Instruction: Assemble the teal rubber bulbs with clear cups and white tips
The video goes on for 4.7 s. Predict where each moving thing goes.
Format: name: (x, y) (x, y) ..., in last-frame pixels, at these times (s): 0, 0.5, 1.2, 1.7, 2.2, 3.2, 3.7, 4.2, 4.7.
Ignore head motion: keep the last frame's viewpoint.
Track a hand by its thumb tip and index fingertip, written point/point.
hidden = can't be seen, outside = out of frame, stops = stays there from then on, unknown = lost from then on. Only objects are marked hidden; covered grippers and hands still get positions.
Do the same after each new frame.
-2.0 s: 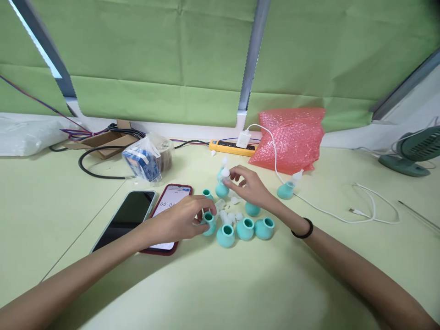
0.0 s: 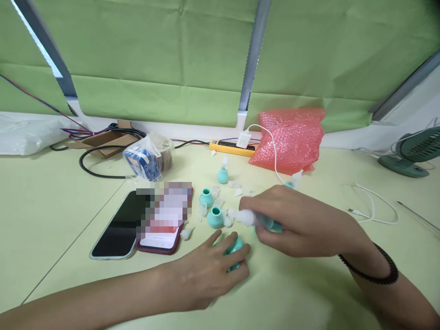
teal rubber bulb: (275, 225) (288, 232) (284, 226) (281, 227) (264, 238) (263, 202) (243, 229) (240, 239) (237, 245)
teal rubber bulb: (232, 260) (230, 256) (232, 248) (230, 252) (218, 245) (217, 248) stops
teal rubber bulb: (236, 245) (239, 237) (244, 232) (227, 234) stops
clear plastic cup: (260, 220) (268, 227) (267, 221) (263, 220) (251, 236) (243, 193) (225, 203) (227, 206) (227, 208)
white cone tip: (244, 216) (251, 224) (249, 218) (246, 218) (233, 238) hidden hidden hidden hidden
left hand: (220, 282)/(246, 267) (241, 267)/(241, 241) (236, 254)/(247, 232) (234, 261)/(242, 241) (232, 241)/(220, 238) (219, 212)/(224, 210) (218, 219)/(220, 224) (217, 223)/(225, 222) unknown
right hand: (260, 223)/(258, 229) (271, 231)/(267, 236) (267, 227)/(261, 230) (264, 227)/(255, 228) (243, 244)/(258, 243) (237, 205)/(242, 212) (222, 193)/(222, 205) (233, 192)/(230, 207) (230, 194)/(227, 210)

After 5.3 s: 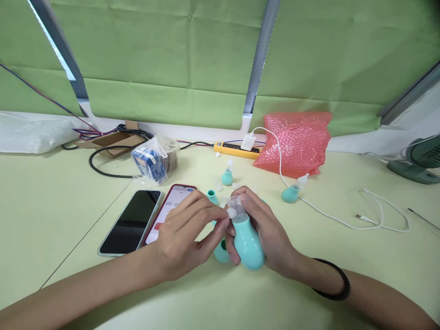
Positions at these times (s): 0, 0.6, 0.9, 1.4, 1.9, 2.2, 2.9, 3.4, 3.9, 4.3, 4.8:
teal rubber bulb: (249, 245) (249, 253) (245, 252) (244, 245) (259, 236) (286, 208) (272, 212) (241, 240) (237, 242) (245, 239) (273, 172)
clear plastic cup: (236, 207) (236, 214) (234, 214) (238, 210) (235, 206) (269, 172) (254, 181) (219, 239) (224, 236) (207, 206) (199, 230)
small white valve: (232, 213) (232, 219) (228, 220) (231, 215) (223, 216) (220, 199) (223, 193) hidden hidden hidden hidden
left hand: (225, 220)/(233, 223) (228, 225)/(237, 225) (224, 225)/(237, 227) (226, 226)/(235, 230) (224, 212)/(221, 219) (222, 203)/(221, 205) (220, 199)/(224, 197) (235, 235)/(215, 250) (229, 224)/(207, 246) (213, 191)/(197, 219) (203, 240)/(196, 233)
right hand: (240, 194)/(237, 212) (238, 196)/(232, 214) (237, 197)/(232, 216) (245, 196)/(239, 211) (237, 188)/(240, 205) (265, 163)/(272, 180) (248, 186)/(254, 200) (230, 248)/(240, 249) (226, 252)/(243, 252) (227, 241)/(244, 248) (264, 159)/(265, 170)

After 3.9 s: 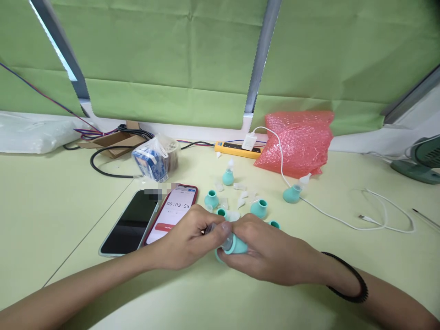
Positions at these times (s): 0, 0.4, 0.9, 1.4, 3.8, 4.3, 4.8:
teal rubber bulb: (239, 245) (247, 241) (275, 173) (270, 183) (286, 189) stops
clear plastic cup: (225, 238) (208, 208) (199, 232) (202, 244) (250, 244) (247, 215) (284, 201)
left hand: (230, 227)/(208, 249) (214, 192)/(197, 220) (204, 241)/(196, 234) (202, 255)/(198, 244) (228, 284)/(271, 284) (214, 255)/(224, 235) (206, 197)/(215, 164)
right hand: (227, 254)/(245, 255) (228, 244)/(245, 250) (265, 159)/(266, 171) (260, 180)/(268, 181) (257, 255)/(258, 256) (252, 230)/(251, 223) (289, 216)/(291, 197)

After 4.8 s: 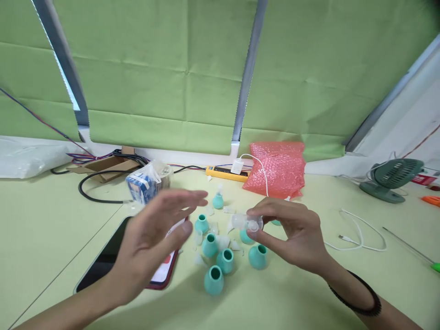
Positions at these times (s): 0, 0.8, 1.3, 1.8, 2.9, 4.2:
clear plastic cup: (245, 223) (236, 231) (240, 244) (236, 234) (230, 214) (219, 214)
left hand: (195, 221)/(200, 201) (237, 240)/(241, 228) (249, 256)/(253, 248) (237, 241)/(241, 232) (231, 217)/(233, 213) (216, 216)/(215, 218)
right hand: (251, 234)/(247, 219) (282, 262)/(288, 262) (298, 291)/(282, 292) (265, 249)/(273, 251) (235, 225)/(236, 213) (245, 216)/(237, 217)

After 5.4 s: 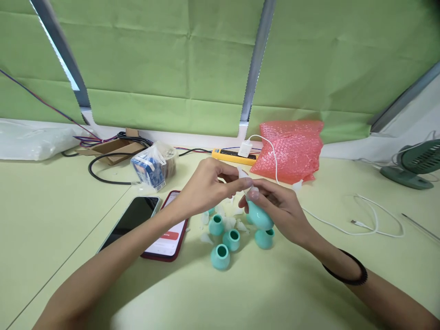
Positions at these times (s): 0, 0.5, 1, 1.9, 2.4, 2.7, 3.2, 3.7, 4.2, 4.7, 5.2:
teal rubber bulb: (259, 214) (264, 211) (269, 211) (272, 211) (263, 212) (264, 210) (264, 206) (270, 205) (265, 207) (266, 200) (281, 179)
clear plastic cup: (251, 190) (242, 200) (249, 205) (254, 204) (247, 204) (249, 202) (251, 199) (253, 195) (250, 198) (258, 183) (265, 171)
white cone tip: (243, 175) (237, 180) (231, 196) hidden hidden hidden hidden hidden hidden hidden hidden
left hand: (254, 182)/(247, 196) (241, 184)/(239, 182) (227, 199)/(235, 197) (253, 202)/(244, 210) (243, 198)/(241, 205) (240, 195)/(236, 207) (242, 198)/(239, 199) (249, 195)/(247, 194) (245, 194)/(242, 200) (239, 192)/(243, 195) (234, 177)/(238, 189)
right hand: (250, 195)/(241, 191) (244, 208)/(240, 211) (251, 214)/(241, 204) (258, 213)/(256, 208) (255, 213)/(250, 206) (256, 211)/(257, 211) (256, 204)/(251, 199) (257, 206)/(259, 197) (257, 204)/(256, 201) (260, 202)/(262, 200) (272, 180)/(278, 178)

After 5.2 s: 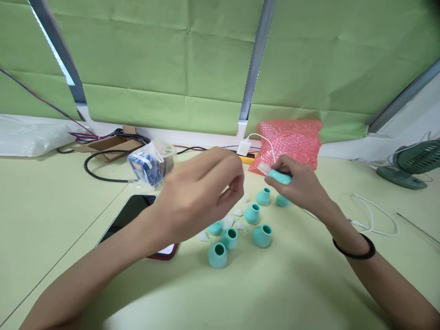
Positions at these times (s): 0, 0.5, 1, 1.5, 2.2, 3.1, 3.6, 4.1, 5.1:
teal rubber bulb: (280, 177) (313, 173) (267, 210) (260, 231) (252, 263) (241, 216) stops
teal rubber bulb: (282, 201) (282, 201) (282, 201) (282, 201) (282, 201) (282, 201) (283, 199) (256, 203) hidden
clear plastic cup: (264, 169) (292, 154) (242, 201) (239, 198) (233, 192) hidden hidden hidden hidden
white cone tip: (298, 184) (298, 184) (298, 184) (298, 184) (298, 184) (298, 184) (294, 186) (293, 193) hidden
left hand: (232, 173)/(236, 186) (245, 189)/(249, 197) (246, 175)/(243, 180) (260, 203)/(237, 216) (249, 166)/(225, 197) (232, 206)/(229, 205) (238, 202)/(232, 200) (277, 222)/(270, 187) (259, 180)/(256, 181)
right hand: (270, 178)/(277, 176) (291, 171)/(305, 163) (250, 213)/(254, 202) (239, 228)/(258, 237) (241, 272)/(244, 265) (241, 200)/(237, 195) (289, 190)/(290, 190) (273, 200)/(274, 198) (236, 210)/(239, 209)

